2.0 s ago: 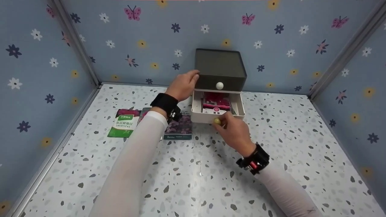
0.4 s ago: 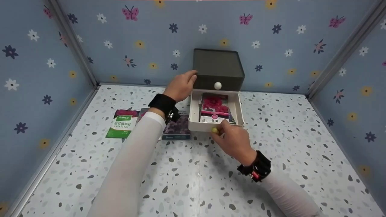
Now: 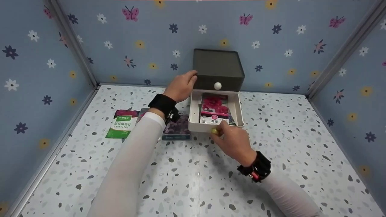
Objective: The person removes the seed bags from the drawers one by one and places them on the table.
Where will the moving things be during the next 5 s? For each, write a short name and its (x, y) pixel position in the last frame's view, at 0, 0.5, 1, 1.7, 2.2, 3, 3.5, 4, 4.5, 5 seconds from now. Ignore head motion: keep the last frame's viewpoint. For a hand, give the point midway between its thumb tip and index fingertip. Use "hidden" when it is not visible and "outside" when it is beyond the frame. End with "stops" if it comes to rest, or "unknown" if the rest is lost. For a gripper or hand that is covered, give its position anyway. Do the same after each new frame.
red flower seed bag: (215, 110) (215, 110) (215, 110) (216, 110) (217, 110) (216, 110) (217, 110) (220, 112) (223, 114) (232, 117)
left hand: (193, 72) (191, 71) (198, 85) (202, 107) (203, 112) (203, 107) (202, 106) (205, 110) (211, 115) (218, 118)
right hand: (210, 130) (219, 120) (221, 106) (224, 108) (222, 109) (221, 108) (219, 108) (223, 109) (229, 106) (237, 108)

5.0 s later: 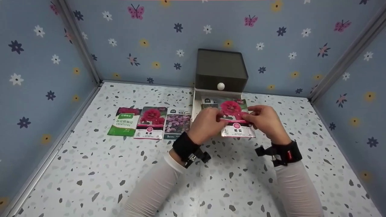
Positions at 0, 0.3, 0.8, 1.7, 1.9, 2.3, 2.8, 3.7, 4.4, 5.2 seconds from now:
red flower seed bag: (235, 118) (243, 116) (256, 115) (269, 114) (269, 116) (265, 119) (258, 122) (254, 124) (254, 124) (257, 122)
left hand: (220, 118) (229, 116) (243, 115) (259, 123) (261, 125) (259, 132) (255, 135) (246, 135) (246, 136) (257, 148)
right hand: (240, 109) (248, 108) (262, 107) (273, 109) (273, 111) (268, 114) (261, 119) (253, 120) (255, 118) (257, 109)

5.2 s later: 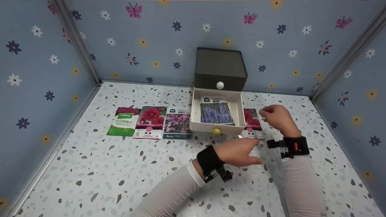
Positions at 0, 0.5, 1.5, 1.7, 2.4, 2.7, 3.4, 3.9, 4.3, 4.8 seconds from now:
left hand: (257, 148) (228, 113) (207, 118) (205, 122) (210, 127) (209, 125) (209, 125) (206, 114) stops
right hand: (256, 108) (244, 104) (222, 110) (224, 113) (222, 115) (220, 116) (221, 110) (226, 105) (226, 105) (226, 108)

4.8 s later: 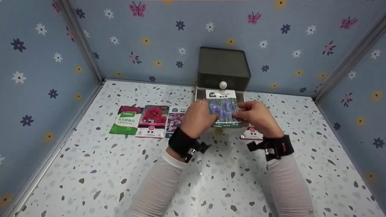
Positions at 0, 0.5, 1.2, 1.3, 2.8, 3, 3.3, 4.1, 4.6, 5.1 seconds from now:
lavender seed bag: (223, 108) (231, 110) (259, 111) (264, 111) (277, 121) (275, 122) (275, 123) (275, 125) stops
left hand: (210, 114) (218, 114) (246, 115) (250, 116) (272, 135) (269, 136) (268, 136) (266, 137) (266, 138) (267, 140)
right hand: (229, 108) (238, 110) (265, 110) (270, 110) (283, 120) (282, 121) (281, 123) stops

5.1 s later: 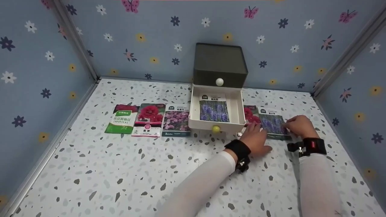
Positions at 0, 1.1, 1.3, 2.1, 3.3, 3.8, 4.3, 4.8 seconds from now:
left hand: (265, 137) (277, 125) (274, 122) (212, 99) (203, 107) (201, 115) (202, 116) (203, 118)
right hand: (280, 122) (278, 107) (276, 104) (259, 101) (224, 104) (220, 109) (220, 112) (218, 113)

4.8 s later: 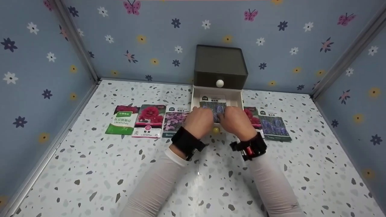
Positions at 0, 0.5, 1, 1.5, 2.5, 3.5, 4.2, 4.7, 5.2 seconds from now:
lavender seed bag: (215, 109) (214, 109) (215, 108) (215, 107) (215, 106) (217, 110) (230, 110) (245, 112) (267, 113)
left hand: (204, 119) (205, 121) (200, 114) (200, 108) (200, 102) (202, 110) (214, 106) (228, 107) (250, 115)
right hand: (218, 114) (216, 114) (220, 110) (222, 103) (225, 102) (225, 107) (238, 106) (253, 107) (275, 108)

